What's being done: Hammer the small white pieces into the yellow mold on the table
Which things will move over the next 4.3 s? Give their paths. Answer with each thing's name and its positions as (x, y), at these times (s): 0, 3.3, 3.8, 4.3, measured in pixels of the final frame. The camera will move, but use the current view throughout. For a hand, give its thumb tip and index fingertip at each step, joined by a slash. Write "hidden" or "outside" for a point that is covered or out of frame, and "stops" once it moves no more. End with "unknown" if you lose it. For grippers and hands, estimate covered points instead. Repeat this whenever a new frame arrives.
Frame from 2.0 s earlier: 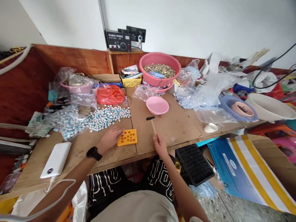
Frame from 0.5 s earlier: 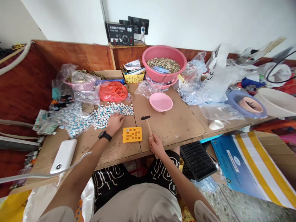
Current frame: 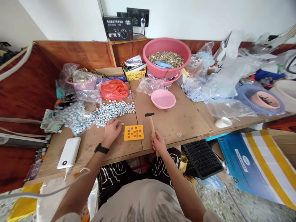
small white and blue piece: (123, 124) (132, 132) stops
small white and blue piece: hidden (115, 127) (126, 129) hidden
left hand: (120, 123)/(122, 123) (114, 127)/(115, 127) (126, 129)/(127, 128) (136, 130)/(138, 131)
right hand: (151, 134)/(151, 134) (153, 139)/(153, 138) (154, 139)/(153, 138) (154, 141)/(153, 138)

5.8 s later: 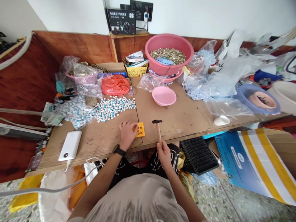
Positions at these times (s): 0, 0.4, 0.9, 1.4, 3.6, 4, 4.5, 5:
small wooden-handled hammer: (159, 131) (155, 132) (146, 128) (155, 123) hidden (157, 122) (157, 122) (154, 126)
small white and blue piece: hidden hidden hidden hidden (122, 126) (123, 126) (131, 128) (132, 129)
left hand: (137, 126)/(138, 127) (135, 126)/(136, 127) (129, 125)/(126, 117) (112, 113)/(114, 114) (121, 127)/(121, 129) (122, 129)/(125, 128) (129, 130)/(132, 129) (131, 130)/(133, 128)
right hand: (158, 144)/(157, 140) (157, 144)/(157, 141) (152, 141)/(150, 135) (154, 133)/(154, 132) unknown

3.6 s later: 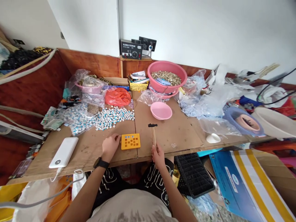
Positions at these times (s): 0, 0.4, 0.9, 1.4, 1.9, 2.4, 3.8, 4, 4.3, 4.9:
small wooden-handled hammer: hidden (154, 135) (154, 135) (151, 139) (141, 144) (146, 136) (150, 136) (150, 139) (142, 147) (150, 138)
small white and blue piece: (120, 136) (121, 136) (128, 138) (130, 140) stops
left hand: (119, 136)/(119, 139) (120, 139)/(122, 138) (126, 140)/(129, 140) (128, 141)/(131, 139) (112, 136)/(112, 134) (115, 125)/(114, 128) (129, 142)/(131, 141) (129, 142)/(131, 141) (122, 141)/(121, 137) (111, 127)/(111, 128)

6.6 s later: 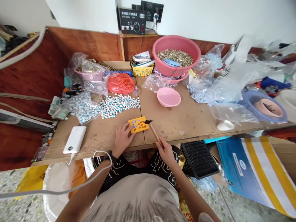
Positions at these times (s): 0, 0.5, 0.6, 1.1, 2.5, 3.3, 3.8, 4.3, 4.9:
small wooden-handled hammer: (154, 131) (158, 126) (160, 127) (162, 125) (162, 125) (149, 128) (152, 126) (153, 124) (146, 130)
left hand: (134, 132)/(134, 127) (113, 116)/(112, 116) (114, 116)/(114, 116) (129, 120)/(129, 120) (137, 123)/(137, 122) (128, 126)/(127, 123) (113, 118)/(113, 117) (127, 123)/(129, 122) (132, 130)/(133, 127)
right hand: (157, 143)/(156, 139) (159, 138)/(157, 137) (160, 137)/(158, 136) (162, 136)/(160, 135) (161, 136)/(159, 135) (153, 140)/(151, 135) (153, 135)/(153, 135) (154, 134)/(154, 136) (152, 140)/(150, 136)

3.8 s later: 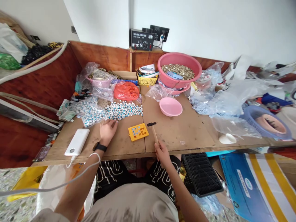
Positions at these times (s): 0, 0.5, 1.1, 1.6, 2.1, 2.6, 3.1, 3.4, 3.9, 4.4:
small wooden-handled hammer: (154, 133) (155, 132) (147, 138) (153, 138) (144, 144) (148, 138) (154, 138) (159, 136) stops
yellow slotted mold: (138, 132) (138, 132) (139, 131) (140, 131) (141, 131) (140, 133) (138, 132) (147, 130) stops
left hand: (116, 123)/(116, 122) (130, 129)/(131, 128) (134, 136)/(135, 133) (135, 136)/(136, 138) (136, 138)/(134, 130) (135, 141)/(134, 131) (131, 137)/(130, 128) (114, 122)/(115, 121) (113, 126)/(112, 126) (142, 127)/(142, 127)
right hand: (154, 143)/(154, 143) (155, 142)/(155, 144) (153, 148)/(151, 144) (155, 150)/(155, 147) (152, 155)/(149, 150) (153, 151)/(151, 145) (156, 151)/(155, 147) (160, 149)/(159, 146) stops

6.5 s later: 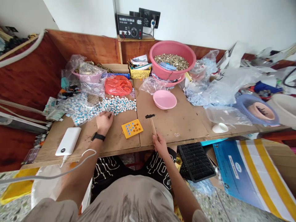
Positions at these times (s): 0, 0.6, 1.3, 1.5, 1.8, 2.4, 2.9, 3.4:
left hand: (112, 115)/(113, 115) (116, 123)/(118, 120) (134, 125)/(134, 123) (136, 125)/(137, 121) (135, 126)/(137, 125) stops

